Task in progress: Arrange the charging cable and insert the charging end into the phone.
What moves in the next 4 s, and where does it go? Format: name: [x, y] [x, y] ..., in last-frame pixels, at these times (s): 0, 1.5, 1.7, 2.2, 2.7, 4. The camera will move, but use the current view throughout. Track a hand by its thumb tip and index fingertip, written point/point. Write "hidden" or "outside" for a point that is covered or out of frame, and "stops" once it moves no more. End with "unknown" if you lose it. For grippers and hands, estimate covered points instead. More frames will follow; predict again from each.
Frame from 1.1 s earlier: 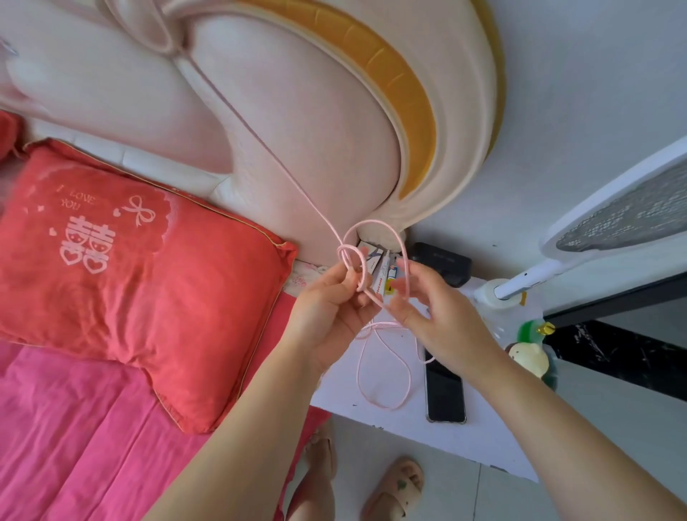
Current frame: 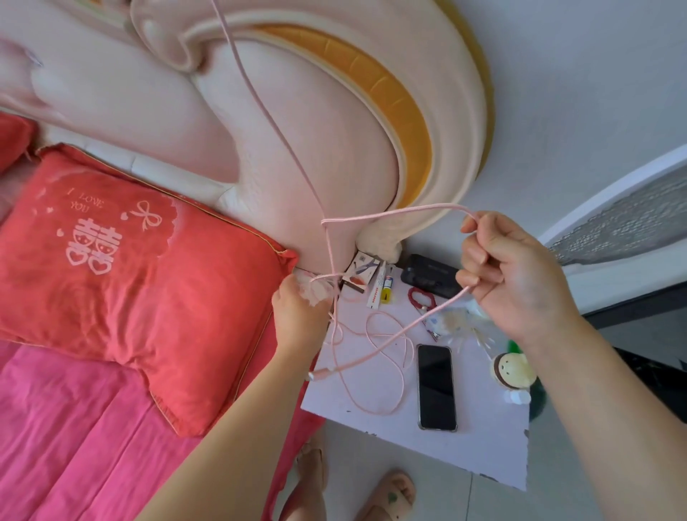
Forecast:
pink charging cable: [335, 269] [323, 292] [321, 311] [315, 344] [338, 368] [385, 417]
left hand: [325, 296]/[296, 273] [392, 317]/[433, 300] [382, 361]/[420, 330] [441, 281]/[462, 274] [466, 378]/[483, 381] [417, 418]/[459, 405]
right hand: [473, 215]/[467, 228] [467, 268]/[449, 258] [469, 293]/[451, 262] [456, 363]/[437, 356] [495, 334]/[486, 327] [451, 449]/[450, 441]

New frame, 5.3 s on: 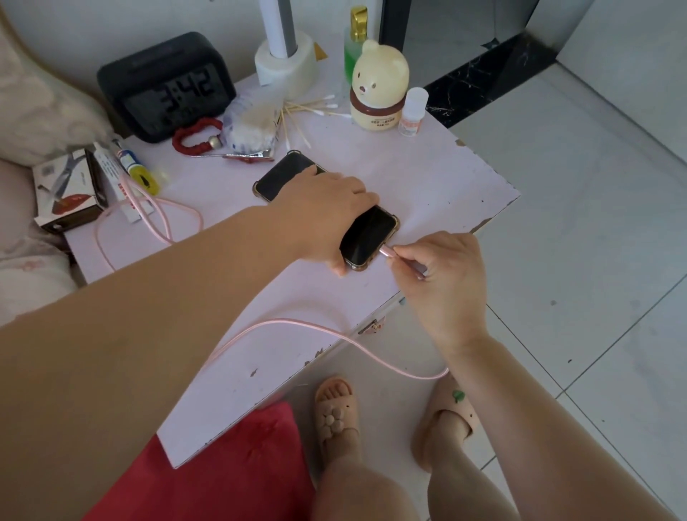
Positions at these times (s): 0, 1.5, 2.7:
pink charging cable: [306, 324] [283, 321] [291, 322]
left hand: [343, 272]/[365, 215] [302, 250]/[262, 170] [306, 246]/[270, 186]
right hand: [393, 248]/[392, 255] [361, 264]/[395, 218] [356, 236]/[377, 200]

